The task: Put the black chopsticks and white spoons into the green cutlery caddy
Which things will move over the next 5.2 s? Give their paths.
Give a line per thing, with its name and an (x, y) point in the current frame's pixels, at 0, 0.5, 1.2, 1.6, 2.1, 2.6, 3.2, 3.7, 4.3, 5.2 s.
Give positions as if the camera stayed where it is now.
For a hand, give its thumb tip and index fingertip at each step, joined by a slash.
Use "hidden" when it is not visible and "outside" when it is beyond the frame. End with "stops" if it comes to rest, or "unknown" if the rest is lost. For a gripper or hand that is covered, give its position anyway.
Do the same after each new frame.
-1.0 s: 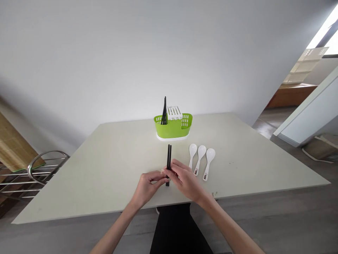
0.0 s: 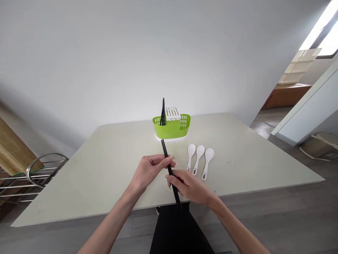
pair of black chopsticks: (171, 174) (167, 175) (153, 106) (157, 112) stops
white spoon: (208, 162) (208, 162) (208, 162) (208, 162) (208, 162) (207, 162) (194, 144) (152, 108) (150, 113) (146, 122)
left hand: (172, 157)/(174, 166) (167, 156)/(169, 162) (155, 97)/(152, 99) (160, 108)/(158, 109) (144, 119)/(142, 121) (141, 150)/(142, 154) (144, 156)/(145, 161) stops
right hand: (168, 176)/(172, 188) (163, 178)/(170, 191) (218, 157)/(217, 162) (218, 155)/(217, 161) (219, 155)/(217, 161) (211, 152)/(212, 154) (202, 128)/(205, 136) (164, 96)/(165, 100) (151, 121)/(152, 120) (188, 157)/(190, 158)

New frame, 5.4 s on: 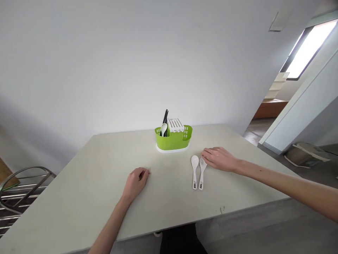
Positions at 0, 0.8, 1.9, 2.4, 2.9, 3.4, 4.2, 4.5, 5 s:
white spoon: (202, 172) (202, 172) (202, 172) (202, 172) (208, 161) (164, 115) (161, 130) (160, 135) (160, 135)
right hand: (204, 157)/(205, 159) (166, 128)/(162, 127) (169, 136)/(166, 134) (202, 160)/(200, 157) (208, 149)/(211, 150) (170, 106)/(170, 105) (159, 135)/(159, 134) (163, 137)/(159, 132) (197, 161)/(195, 156)

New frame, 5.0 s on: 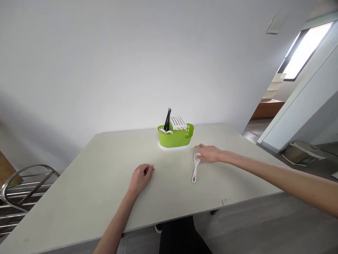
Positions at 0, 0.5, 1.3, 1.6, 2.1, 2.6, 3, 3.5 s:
white spoon: (196, 167) (181, 158) (160, 128) stops
green cutlery caddy: (175, 136) (175, 136) (175, 136) (175, 136) (175, 136) (175, 136) (177, 136) (200, 132)
right hand: (198, 157)/(196, 153) (186, 139)/(185, 141) (160, 120)/(158, 121) (157, 128)/(158, 128) (159, 119)/(164, 122) (187, 141)/(186, 136) (189, 149)/(188, 143) (216, 146)/(209, 134)

